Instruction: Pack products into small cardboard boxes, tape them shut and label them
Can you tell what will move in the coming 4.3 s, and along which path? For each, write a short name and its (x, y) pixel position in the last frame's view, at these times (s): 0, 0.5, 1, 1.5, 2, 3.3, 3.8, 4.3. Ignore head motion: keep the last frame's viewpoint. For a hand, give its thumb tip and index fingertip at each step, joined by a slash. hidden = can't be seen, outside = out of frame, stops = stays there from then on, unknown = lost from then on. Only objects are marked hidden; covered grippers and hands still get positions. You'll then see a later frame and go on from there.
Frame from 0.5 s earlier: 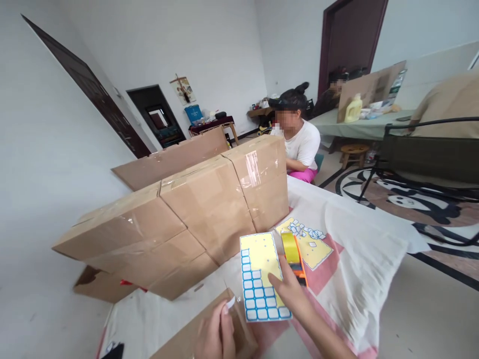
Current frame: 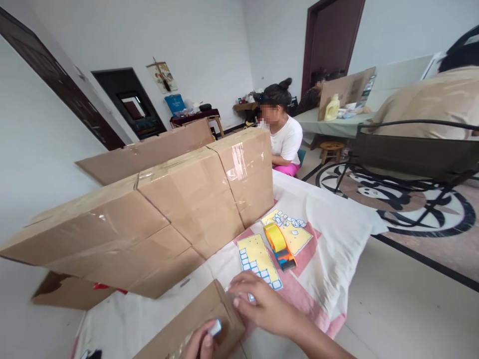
small taped cardboard box: (196, 327) (196, 327) (202, 333) (199, 333) (197, 334) (317, 314) (295, 184) (286, 180)
small white label sticker: (223, 308) (228, 326) (248, 291) (233, 300) (227, 308) hidden hidden hidden
right hand: (237, 302)/(228, 294) (234, 337)/(234, 336) (249, 284)/(260, 293) (236, 291)/(244, 298) (227, 301)/(236, 307) (395, 351)/(351, 278) (299, 197)/(313, 181) (258, 204)/(256, 201)

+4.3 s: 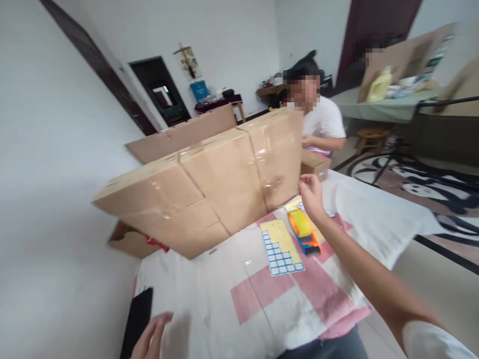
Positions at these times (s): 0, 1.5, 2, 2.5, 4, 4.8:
small cardboard box with tape patch: (131, 240) (70, 286) (206, 307) (222, 324) (220, 300) (229, 295)
red snack packet: (157, 243) (145, 282) hidden hidden (225, 299) (225, 299)
left hand: (161, 314)/(165, 314) (84, 331)/(90, 328) outside/(164, 358) outside/(178, 357) (204, 358)/(197, 343) (246, 330)/(245, 296)
right hand: (287, 187)/(284, 184) (157, 296)/(158, 301) unknown

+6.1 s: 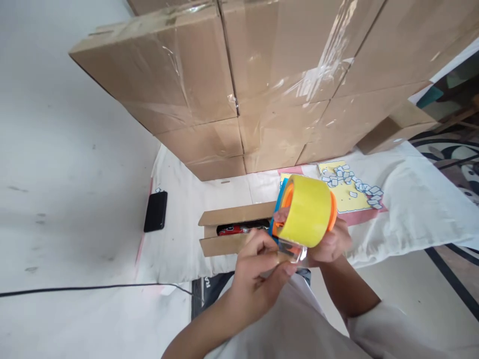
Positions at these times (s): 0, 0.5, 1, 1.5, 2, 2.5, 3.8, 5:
small cardboard box with tape patch: (236, 229) (236, 229) (236, 229) (236, 229) (242, 236) (242, 230) (231, 219) (231, 219)
yellow sheet of blue-edged labels: (284, 181) (284, 181) (284, 181) (284, 181) (284, 181) (284, 181) (290, 194) (392, 213)
orange and blue tape dispenser with yellow roll: (303, 214) (316, 241) (362, 222) (332, 214) stops
strip of clear tape: (290, 252) hidden hidden hidden (283, 253) (244, 229) (238, 216) hidden
left hand: (293, 267)/(304, 266) (285, 282)/(286, 295) (175, 272)/(172, 261) (226, 265)/(208, 235) (215, 249)/(205, 230) (237, 251)/(233, 225) (245, 240)/(253, 230) (298, 227)/(303, 213)
right hand: (316, 233)/(293, 235) (361, 220)/(323, 244) (397, 214)/(371, 226) (340, 229)/(330, 221) (296, 245)/(300, 258) (256, 230)/(264, 234) (290, 209)/(296, 186) (310, 221)/(304, 206)

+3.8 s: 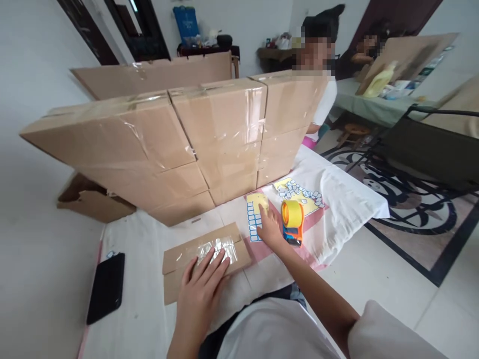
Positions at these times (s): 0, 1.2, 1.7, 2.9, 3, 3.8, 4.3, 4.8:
yellow sheet of blue-edged labels: (257, 214) (309, 208) (307, 233) (260, 214) stops
small white label sticker: hidden hidden hidden (231, 243) (233, 243) (255, 243) (250, 244) (249, 245)
left hand: (225, 272)/(230, 258) (265, 239)/(264, 226) (271, 238)/(272, 219) (229, 243)/(224, 240) (231, 247)/(229, 244) (210, 271)/(205, 248) (208, 267)/(196, 241) (207, 268)/(196, 242)
right hand: (262, 229)/(260, 206) (270, 230)/(265, 220) (276, 234)/(263, 232) (260, 238)/(269, 217) (263, 243)/(269, 221) (254, 239)/(256, 245) (249, 240)/(256, 247) (242, 240)/(252, 247)

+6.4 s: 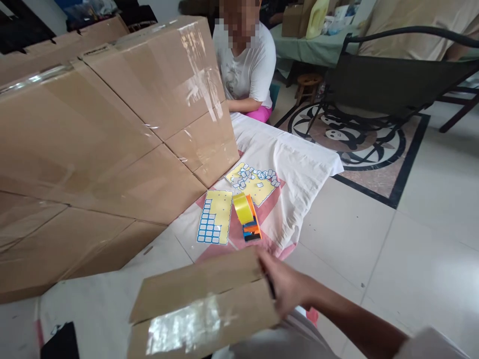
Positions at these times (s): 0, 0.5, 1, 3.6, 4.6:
small cardboard box with tape patch: (204, 304) (305, 139) (251, 122) (246, 130) (246, 130)
yellow sheet of blue-edged labels: (215, 217) (209, 218) (205, 219) stops
small white label sticker: hidden hidden (261, 128) (253, 135) (253, 135)
right hand: (269, 334)/(247, 250) (301, 167)/(330, 144) (249, 149)/(259, 136) (129, 338)/(147, 287) (162, 352)/(153, 340)

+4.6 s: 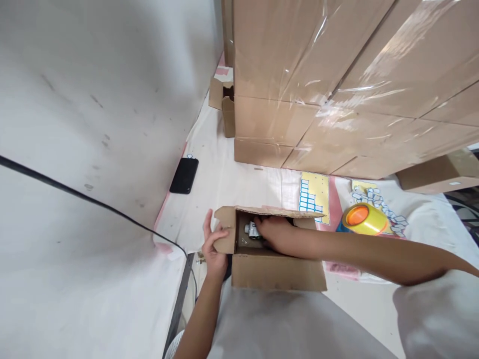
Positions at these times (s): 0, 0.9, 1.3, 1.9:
small cardboard box with tape-covered flaps: (271, 247) (281, 227) (285, 231) (282, 233)
white and green packet: (254, 230) (303, 228) stops
left hand: (228, 238)/(225, 233) (249, 252)/(252, 234) (248, 239)/(229, 223) (247, 239)/(248, 225)
right hand: (257, 236)/(251, 224) (314, 227)/(320, 203) (323, 231)/(324, 215) (322, 205)/(312, 212)

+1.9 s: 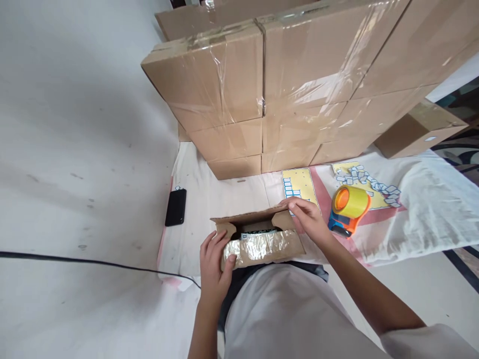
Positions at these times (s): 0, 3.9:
small cardboard box with tape-covered flaps: (258, 239) (250, 226)
right hand: (289, 203)/(285, 210) (349, 217)/(350, 218)

